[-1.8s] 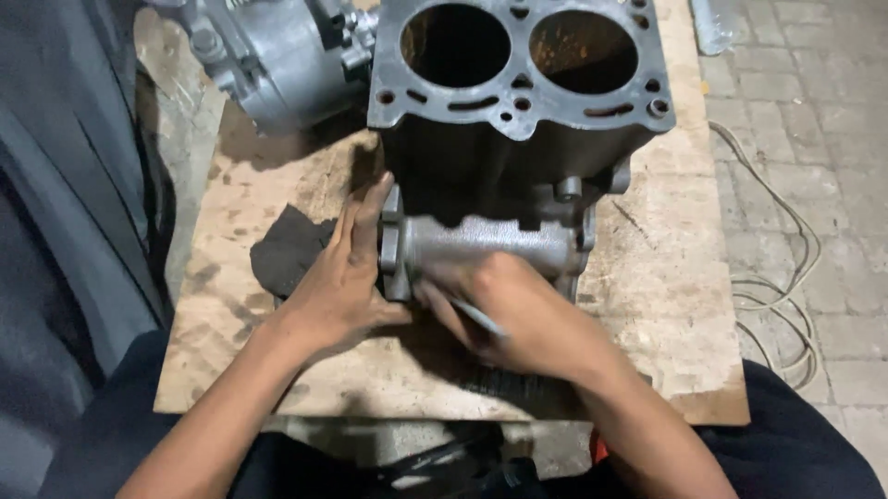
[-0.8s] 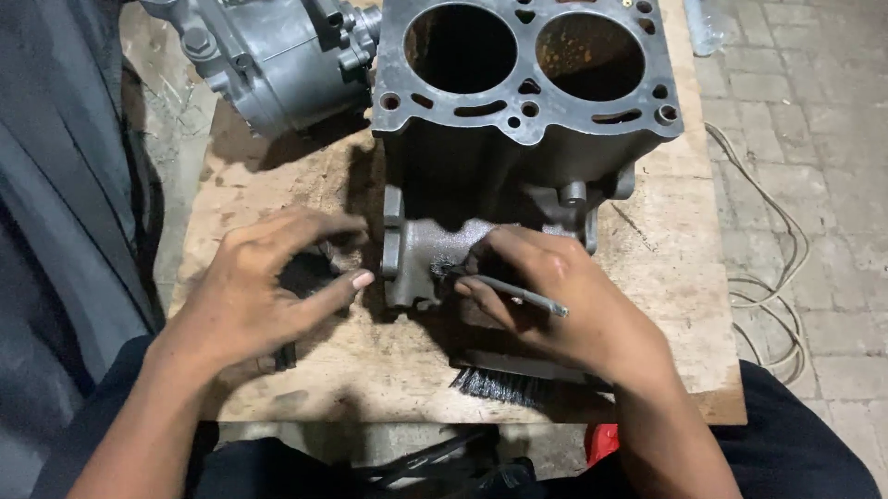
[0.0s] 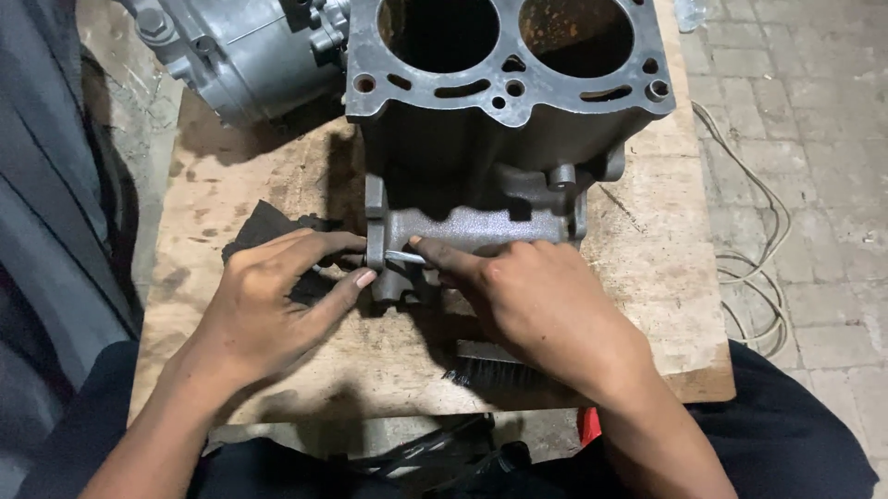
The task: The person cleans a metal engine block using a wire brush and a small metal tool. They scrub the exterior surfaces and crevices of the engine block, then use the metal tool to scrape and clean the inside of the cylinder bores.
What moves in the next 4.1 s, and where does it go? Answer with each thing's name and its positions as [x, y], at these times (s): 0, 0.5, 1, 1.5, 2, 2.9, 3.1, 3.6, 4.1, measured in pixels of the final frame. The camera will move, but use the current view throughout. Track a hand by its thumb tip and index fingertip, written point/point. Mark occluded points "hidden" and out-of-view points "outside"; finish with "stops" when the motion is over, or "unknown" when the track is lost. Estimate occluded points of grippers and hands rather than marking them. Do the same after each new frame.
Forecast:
small wire brush with thin metal shank: [413, 259] [407, 260] [406, 258] [418, 259] [419, 232] outside [654, 12] outside [554, 15]
right hand: [478, 280]/[429, 227] [491, 264]/[424, 234] [455, 284]/[415, 237] [447, 261]/[431, 253] [453, 270]/[421, 214] [619, 20]/[573, 40] [581, 80]/[560, 89] [542, 77]/[535, 77] [537, 58]/[513, 74]

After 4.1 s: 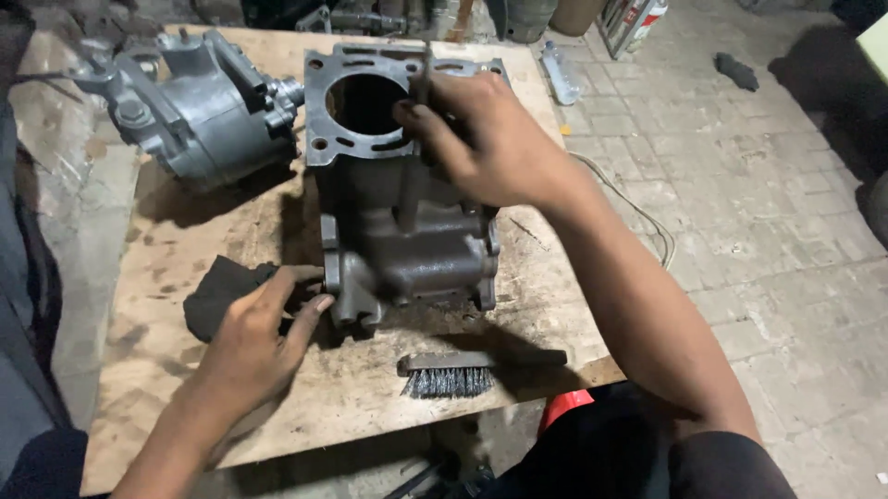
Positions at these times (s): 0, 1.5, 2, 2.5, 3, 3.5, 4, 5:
small wire brush with thin metal shank: [422, 91] hidden hidden hidden [430, 116] [430, 82] [445, 69] [403, 98]
left hand: [324, 308]/[317, 275] [366, 74]/[356, 44] [350, 67]/[334, 46] [361, 74]/[355, 55] [368, 62]/[367, 54] [404, 42]/[368, 60] [396, 47]/[372, 54] [376, 64]/[372, 55]

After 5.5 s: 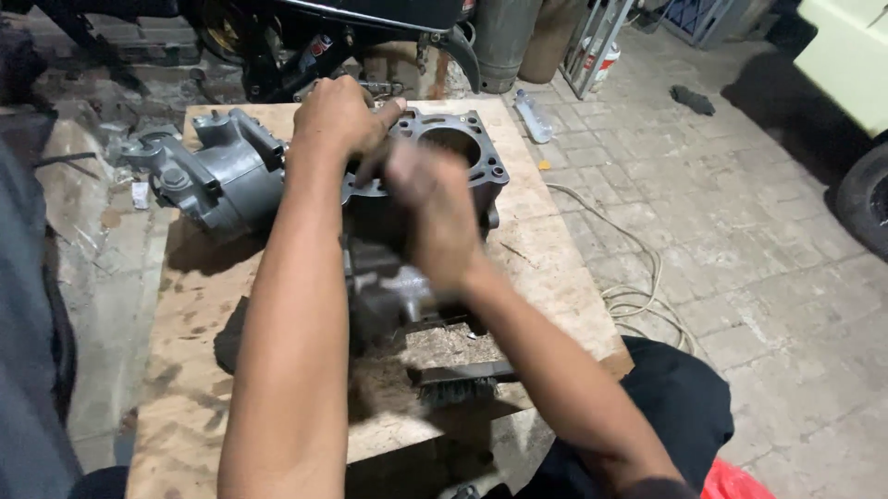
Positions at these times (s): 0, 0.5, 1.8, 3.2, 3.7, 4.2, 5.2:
small wire brush with thin metal shank: [375, 159] [519, 196] [479, 285] [481, 266] stops
short silver metal tube tool: hidden hidden [379, 341] [367, 346] [369, 347] [360, 385] [368, 387]
left hand: [394, 110]/[359, 124] [369, 79]/[359, 79] [383, 349]/[384, 335] [355, 366]/[350, 338] [356, 367]/[353, 342] [348, 401]/[346, 372] [347, 405]/[357, 380]
right hand: [411, 155]/[374, 184] [539, 200]/[509, 170] [480, 312]/[484, 261] [462, 259]/[465, 263] [465, 258]/[465, 275] [451, 257]/[475, 288] [453, 260]/[463, 278]

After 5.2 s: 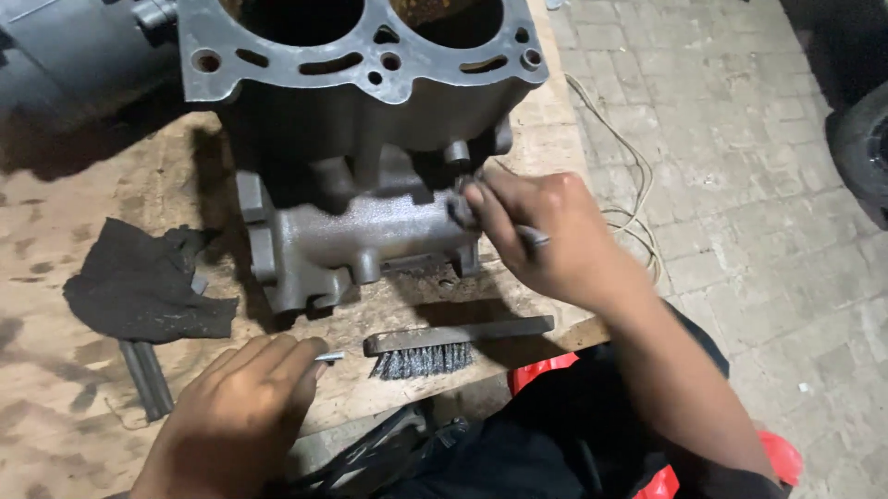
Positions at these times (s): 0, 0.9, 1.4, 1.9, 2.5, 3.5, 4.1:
small wire brush with thin metal shank: [502, 225] [495, 350] [479, 319] [412, 312] [413, 343] [401, 340] hidden
short silver metal tube tool: [327, 358] [366, 363] [371, 376] [354, 355] [394, 363] [398, 366] [377, 344]
left hand: [298, 382]/[311, 350] [335, 387]/[357, 353] [353, 391]/[371, 370] [350, 384]/[353, 354] [397, 396]/[389, 367] [391, 394]/[391, 376] [376, 374]/[380, 351]
right hand: [468, 204]/[479, 231] [438, 328]/[440, 350] [439, 310]/[446, 330] [466, 361]/[428, 328] [422, 372]/[408, 361] [407, 386]/[403, 362] [400, 356]/[390, 341]

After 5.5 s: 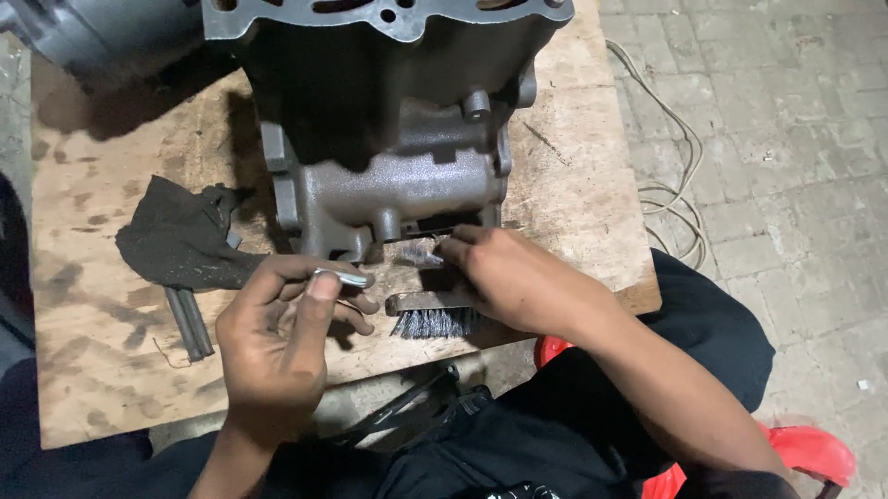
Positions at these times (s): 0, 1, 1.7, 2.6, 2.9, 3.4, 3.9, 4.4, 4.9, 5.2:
small wire brush with thin metal shank: [433, 256] [443, 297] [436, 304] [427, 288] [405, 284] [449, 259] [421, 292] [408, 299] [410, 305] [422, 309]
short silver metal tube tool: [343, 277] [343, 279] [336, 282] [331, 285] [348, 296] [348, 292] [379, 292] [393, 302] [396, 302] [400, 306]
left hand: [330, 288]/[335, 274] [339, 293]/[337, 282] [339, 299]/[335, 289] [338, 296]/[319, 282] [355, 307]/[336, 287] [351, 305]/[347, 285] [381, 321]/[379, 295] [395, 330]/[393, 303] [395, 330]/[397, 308] [394, 331]/[399, 310]
right hand: [463, 294]/[454, 264] [442, 322]/[471, 308] [440, 320]/[468, 317] [430, 308]/[452, 296] [433, 301]/[426, 271] [480, 285]/[473, 257] [447, 314]/[426, 289] [429, 321]/[409, 292] [435, 325]/[412, 299] [433, 330]/[401, 280]

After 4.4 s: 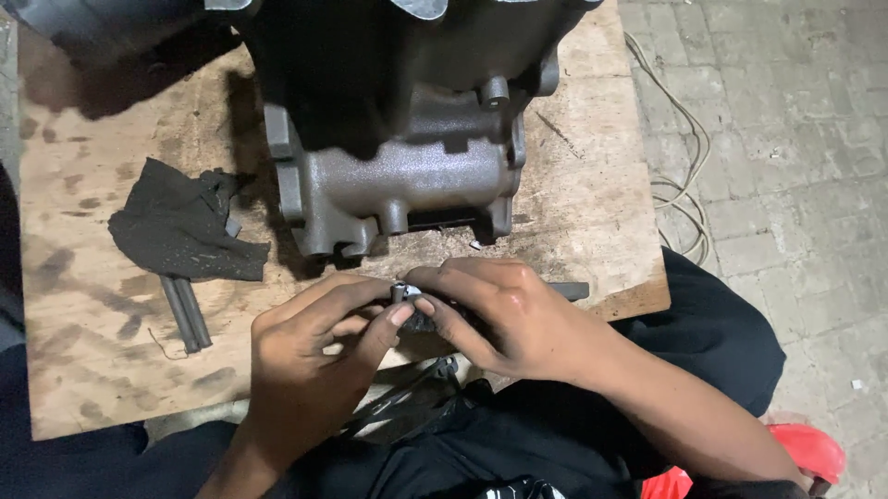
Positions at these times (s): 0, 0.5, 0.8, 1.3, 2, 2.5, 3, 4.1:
small wire brush with thin metal shank: [413, 291] [416, 298] [429, 302] [420, 298] [417, 288] [430, 284] [426, 286] [419, 299]
right hand: [436, 315]/[415, 284] [441, 320]/[418, 291] [440, 324]/[408, 271] [432, 315]/[396, 285] [429, 307]/[402, 272] [434, 303]/[423, 300] [442, 306]/[416, 293] [427, 314]/[410, 305]

